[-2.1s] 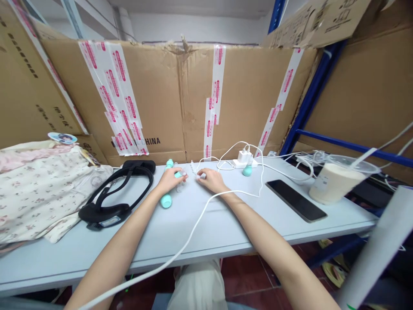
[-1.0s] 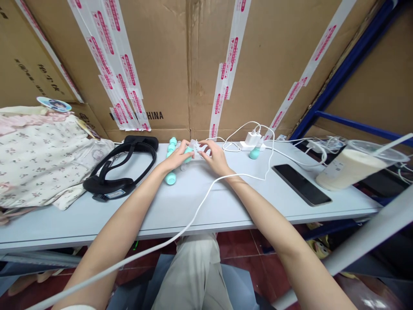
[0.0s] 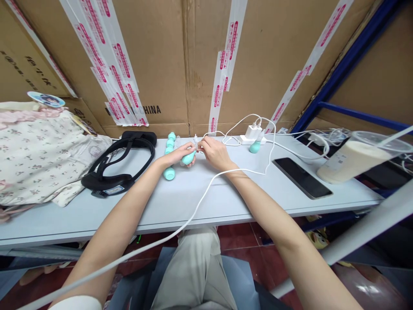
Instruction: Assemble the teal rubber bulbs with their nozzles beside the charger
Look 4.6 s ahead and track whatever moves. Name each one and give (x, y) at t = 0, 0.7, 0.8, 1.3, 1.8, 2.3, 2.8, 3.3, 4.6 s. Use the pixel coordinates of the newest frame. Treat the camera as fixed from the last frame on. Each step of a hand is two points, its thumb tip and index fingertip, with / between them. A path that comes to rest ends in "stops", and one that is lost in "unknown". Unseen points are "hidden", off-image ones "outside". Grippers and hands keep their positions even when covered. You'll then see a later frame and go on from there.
teal rubber bulb: (188, 158) (187, 157) (183, 154) (169, 141) (170, 141) (174, 141) (185, 144) (188, 145) (175, 141)
clear plastic cap: (196, 147) (179, 136) (177, 135) (166, 128) (171, 128) (179, 130) (195, 140) (197, 142) (189, 163)
left hand: (199, 148)/(194, 152) (199, 147)/(195, 151) (193, 145)/(190, 148) (172, 132)/(169, 135) (175, 134)/(172, 135) (181, 138)/(179, 138) (193, 146)/(193, 141) (195, 147)/(192, 145) (181, 139)/(178, 139)
right hand: (200, 147)/(199, 149) (220, 131)/(211, 130) (229, 127)/(222, 127) (191, 147)/(190, 148) (186, 152)/(188, 152) (191, 151)/(191, 151) (193, 140)/(191, 139) (194, 143)/(193, 142) (188, 157)/(186, 157)

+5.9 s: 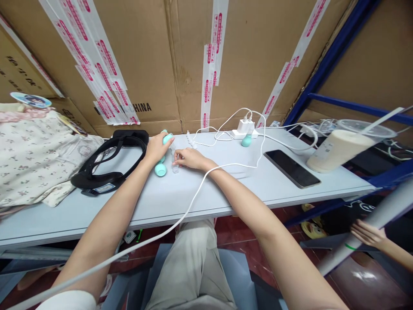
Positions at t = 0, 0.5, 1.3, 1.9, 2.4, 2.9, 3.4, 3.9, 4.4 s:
teal rubber bulb: (167, 139) (166, 137) (180, 140) (178, 142) (182, 145) (180, 145) (176, 149) (175, 154) (161, 156)
left hand: (174, 138)/(170, 137) (173, 135)/(171, 139) (180, 132)/(180, 134) (180, 139)/(179, 137) (180, 149)/(179, 132) (164, 188)/(174, 156) (164, 185)/(173, 153) (159, 185)/(170, 154) (150, 164)/(151, 133)
right hand: (173, 164)/(177, 163) (174, 154)/(177, 155) (178, 143)/(180, 132) (177, 145)/(179, 137) (183, 148)/(178, 138) (181, 151)/(179, 143) (178, 154)/(173, 145) (177, 160)/(174, 150) (159, 164)/(161, 151)

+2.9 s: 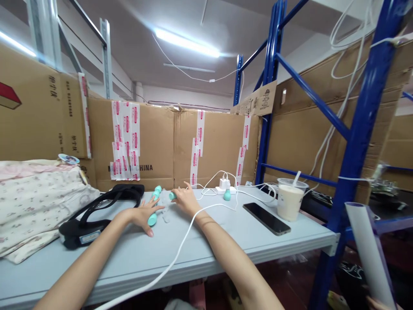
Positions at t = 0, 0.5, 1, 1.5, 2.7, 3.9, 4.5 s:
teal rubber bulb: (172, 195) (168, 199) (166, 203) (156, 201) (158, 236) (153, 231) (152, 230)
left hand: (150, 239)/(164, 207) (151, 235)/(164, 203) (145, 236)/(161, 205) (145, 208)/(151, 184) (154, 208)/(157, 197) (147, 224)/(155, 223) (150, 212)/(153, 210)
right hand: (172, 200)/(171, 194) (169, 203)/(166, 195) (167, 210)/(166, 199) (153, 208)/(156, 198) (158, 247)/(147, 242) (150, 241)/(145, 234) (147, 240)/(143, 231)

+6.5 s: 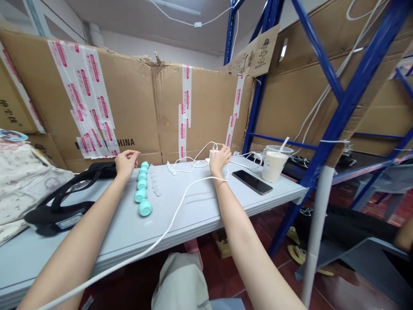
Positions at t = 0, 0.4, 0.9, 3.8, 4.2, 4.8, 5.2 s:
left hand: (138, 155)/(140, 155) (155, 196)/(153, 192) (143, 212)/(146, 207) unknown
right hand: (216, 153)/(221, 145) (219, 157)/(219, 154) (218, 158)/(217, 155) (211, 159)/(208, 156) (201, 153)/(201, 150) (173, 159)/(179, 159) (176, 154)/(180, 156)

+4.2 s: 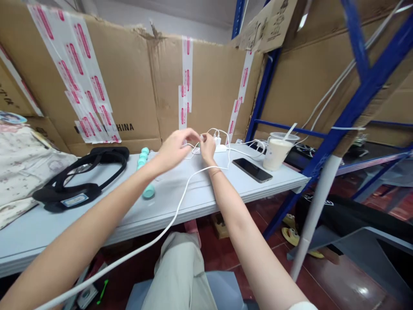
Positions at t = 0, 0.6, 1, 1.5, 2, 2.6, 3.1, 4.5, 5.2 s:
left hand: (186, 149)/(192, 142) (172, 149)/(172, 148) (172, 147)/(170, 147) (172, 147)/(170, 142) (173, 147)/(172, 144) (171, 148)/(168, 147) stops
right hand: (201, 139)/(201, 136) (172, 144)/(178, 144) (175, 139)/(179, 140) (180, 136)/(176, 146) (173, 140)/(170, 147) (169, 146)/(171, 147) (171, 144)/(172, 147) (172, 144)/(170, 141) (173, 144)/(172, 143)

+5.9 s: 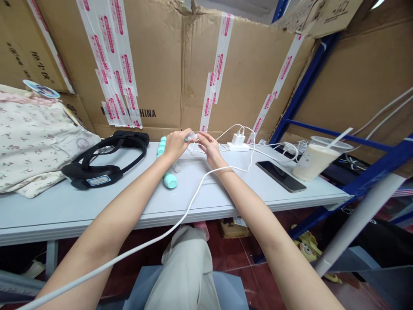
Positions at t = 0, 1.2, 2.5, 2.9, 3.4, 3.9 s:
teal rubber bulb: (187, 139) (159, 132) (167, 136) (167, 137) (167, 147) (164, 148)
white nozzle: hidden hidden hidden (177, 139) (182, 140) (193, 170)
left hand: (194, 139)/(190, 136) (166, 130)/(162, 128) (173, 137)/(169, 133) (179, 140)/(177, 138) (183, 144)/(182, 141) (181, 140)/(179, 140)
right hand: (198, 135)/(198, 132) (185, 145)/(184, 145) (185, 149)/(185, 147) (179, 138)/(176, 134) (179, 142)/(179, 137) (193, 173)/(192, 170)

